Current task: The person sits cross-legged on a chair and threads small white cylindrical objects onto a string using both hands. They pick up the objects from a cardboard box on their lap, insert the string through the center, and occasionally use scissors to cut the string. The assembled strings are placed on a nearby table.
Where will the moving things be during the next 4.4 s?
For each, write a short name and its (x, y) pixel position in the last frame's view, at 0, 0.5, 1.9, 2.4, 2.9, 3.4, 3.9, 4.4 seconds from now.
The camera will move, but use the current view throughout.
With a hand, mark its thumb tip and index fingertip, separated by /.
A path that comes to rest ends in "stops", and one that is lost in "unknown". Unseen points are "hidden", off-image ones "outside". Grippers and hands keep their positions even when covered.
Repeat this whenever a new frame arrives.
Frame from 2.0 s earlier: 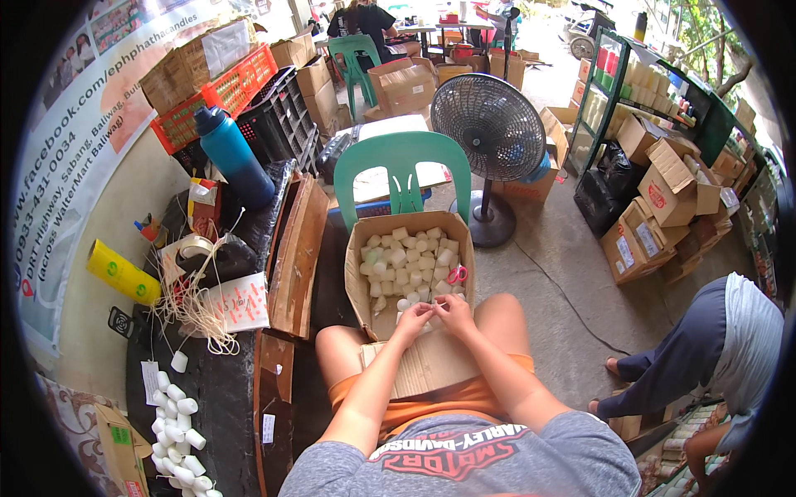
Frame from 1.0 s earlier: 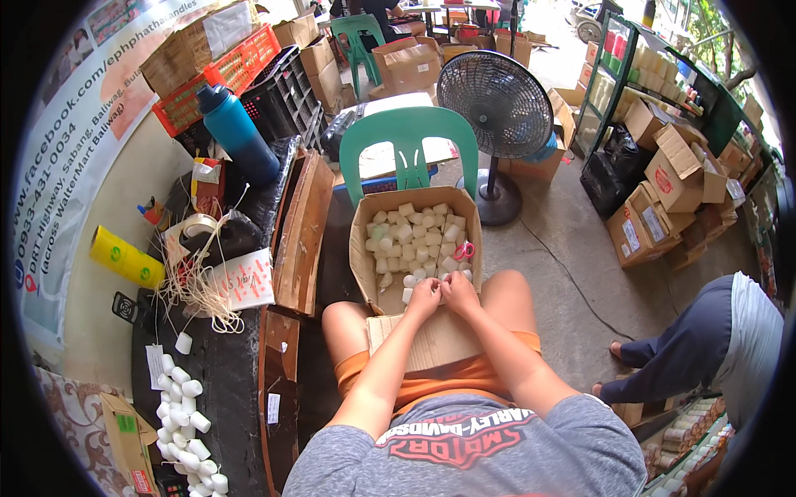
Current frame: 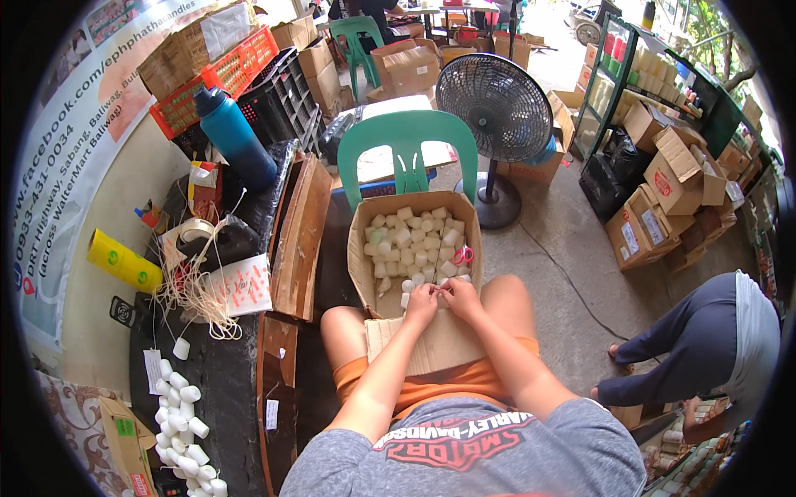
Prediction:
string of white candles: (442, 299) (444, 299) (443, 301) (451, 297) (436, 284) (424, 271) (428, 272) (438, 254)
left hand: (437, 291)/(436, 289) (441, 293)/(439, 291) (441, 292)/(440, 288) (446, 292)/(445, 288) (421, 268)/(425, 266) (399, 239)/(403, 231) (391, 275)/(394, 271) (405, 269)/(439, 265)
right hand: (443, 290)/(445, 289) (444, 287)/(447, 285) (448, 284)/(449, 284) (453, 281)/(451, 281) (456, 288)/(451, 270) (417, 308)/(418, 290) (443, 266)/(445, 264) (448, 247)/(434, 250)

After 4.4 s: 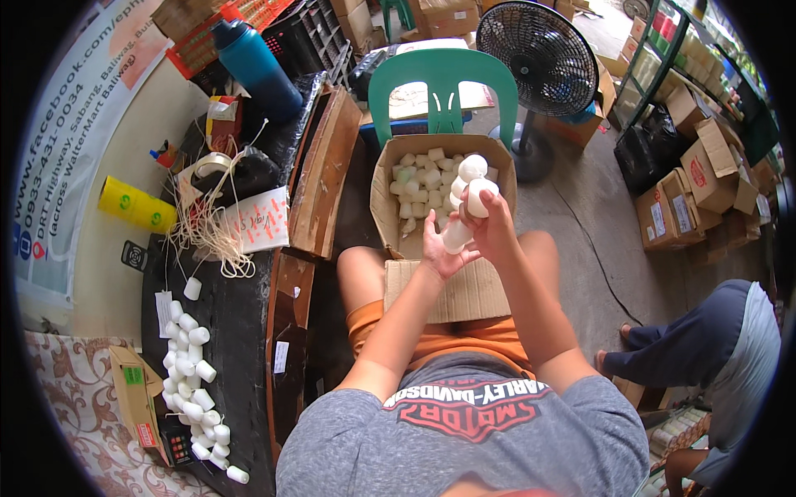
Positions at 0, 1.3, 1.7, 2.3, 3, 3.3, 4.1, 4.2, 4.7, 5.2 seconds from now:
string of white candles: (469, 199) (331, 270) (152, 330) (170, 326) (178, 320) stops
length of wick string: hidden hidden hidden hidden hidden hidden hidden hidden (371, 245) (424, 217)
left hand: (433, 211)/(468, 210) (258, 244)/(298, 224) (115, 321)/(136, 301) (160, 324)/(151, 320) (257, 241)/(257, 230) (450, 229)/(442, 217) (262, 196)/(232, 186) (257, 223)/(236, 210) (318, 256)/(313, 251) (256, 250)/(253, 246)
right hand: (483, 191)/(468, 192) (466, 216)/(457, 216) (412, 267)/(415, 263) (440, 279)/(441, 272) (463, 243)/(465, 242) (461, 246)/(463, 247) (464, 235)/(466, 235) (444, 235)/(445, 231) (369, 237)/(362, 248) (562, 202)/(550, 195)

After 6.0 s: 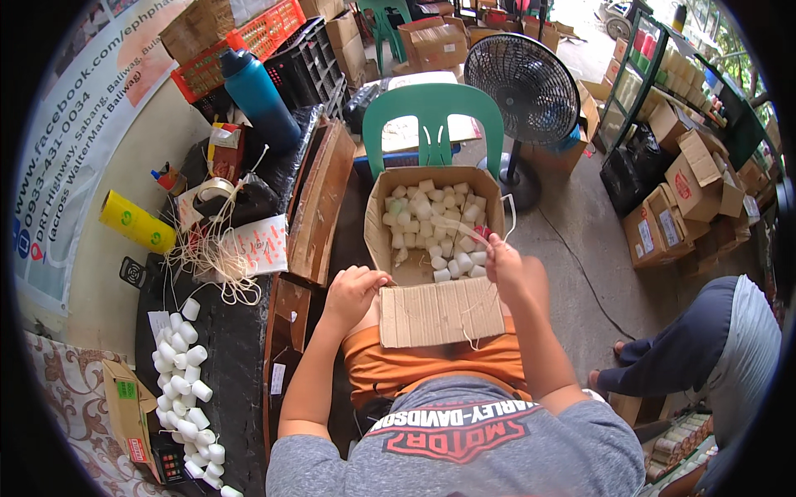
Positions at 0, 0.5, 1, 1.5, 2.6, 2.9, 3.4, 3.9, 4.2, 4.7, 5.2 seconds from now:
pink-handled scissors: (483, 232) (483, 232) (483, 232) (483, 232) (459, 254) (444, 274) stops
length of wick string: (479, 236) (444, 261) (450, 292) (449, 307) (443, 310) (445, 318) stops
left hand: (382, 281)/(384, 277) (402, 221)/(421, 218) (446, 277)/(444, 278) (443, 262)/(444, 263) (433, 254)/(433, 250) (420, 254)/(421, 254) (430, 259)/(429, 257) (435, 265)/(434, 263) (436, 264)/(435, 262) (423, 256)/(422, 255) (430, 261)/(428, 260)
right hand: (494, 234)/(493, 253) (453, 270)/(455, 279) (450, 272)/(453, 269) (459, 247)/(461, 245) (454, 254)/(453, 247) (442, 276)/(445, 267) (439, 278)/(446, 276) (439, 275)/(447, 281) stops

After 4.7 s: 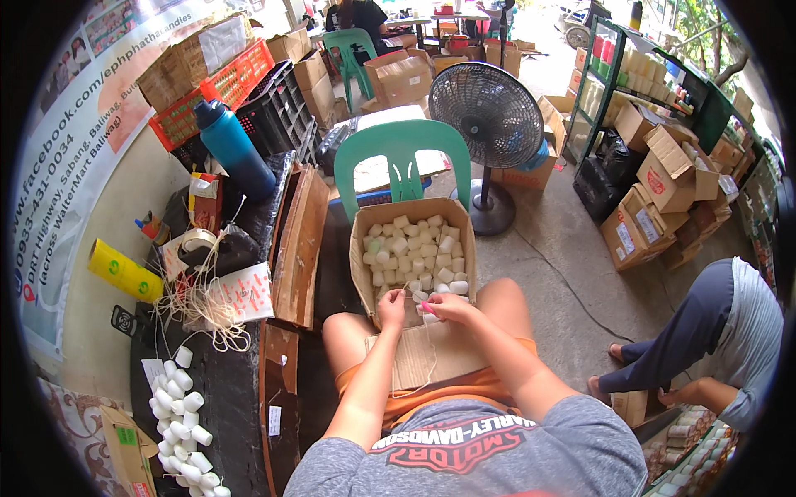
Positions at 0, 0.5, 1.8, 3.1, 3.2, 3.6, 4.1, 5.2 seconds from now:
pink-handled scissors: (425, 307) (427, 307) (441, 239) stops
length of wick string: (430, 349) (430, 351) (430, 345) (417, 163) (414, 185) (419, 280) (435, 263) (441, 269)
left hand: (404, 291)/(403, 291) (412, 295)/(410, 295) (417, 293)/(419, 294) (353, 162)/(350, 151) (380, 182)/(357, 165) (425, 300)/(415, 287) (414, 289)/(413, 288) (406, 284)/(416, 288)
right hand: (419, 309)/(429, 314) (422, 309)/(431, 315) (433, 287)/(433, 276) (552, 209)/(549, 204) (521, 225)/(519, 220) (449, 273)/(449, 271) (437, 290)/(433, 284) (430, 294)/(432, 291)

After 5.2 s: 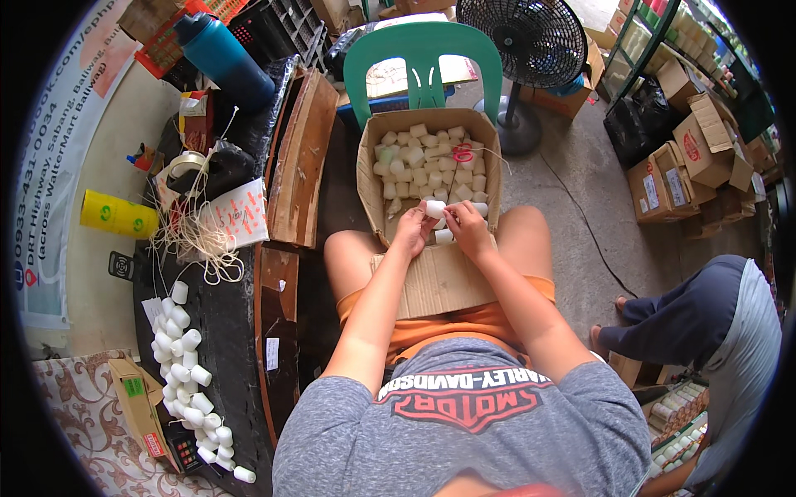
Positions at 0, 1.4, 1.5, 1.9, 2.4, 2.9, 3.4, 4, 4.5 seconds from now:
length of wick string: (460, 186) (461, 190) (456, 196) (455, 196) (455, 198) (453, 200) (444, 204) stops
left hand: (420, 200)/(430, 205) (422, 204)/(424, 203) (416, 202)/(420, 202) (416, 201)/(418, 203) (429, 204)/(428, 203) (426, 204)/(423, 200) (423, 196)/(430, 198) (440, 213)/(441, 215) (441, 213)/(446, 216)

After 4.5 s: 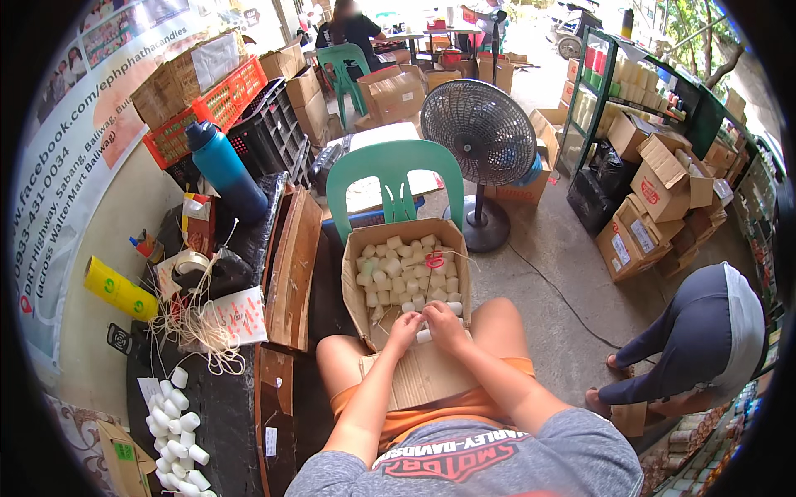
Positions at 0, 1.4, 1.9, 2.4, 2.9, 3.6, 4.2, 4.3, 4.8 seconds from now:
small white candle: hidden hidden hidden hidden hidden hidden (414, 323) (404, 318) (399, 312)
left hand: (420, 315)/(424, 317) (423, 321)/(424, 320) (419, 321)/(421, 319) (420, 319)/(421, 320) (419, 319)/(422, 323) (418, 321)/(420, 326) (408, 314)/(412, 316) (403, 310)/(406, 309) (401, 308)/(397, 307)

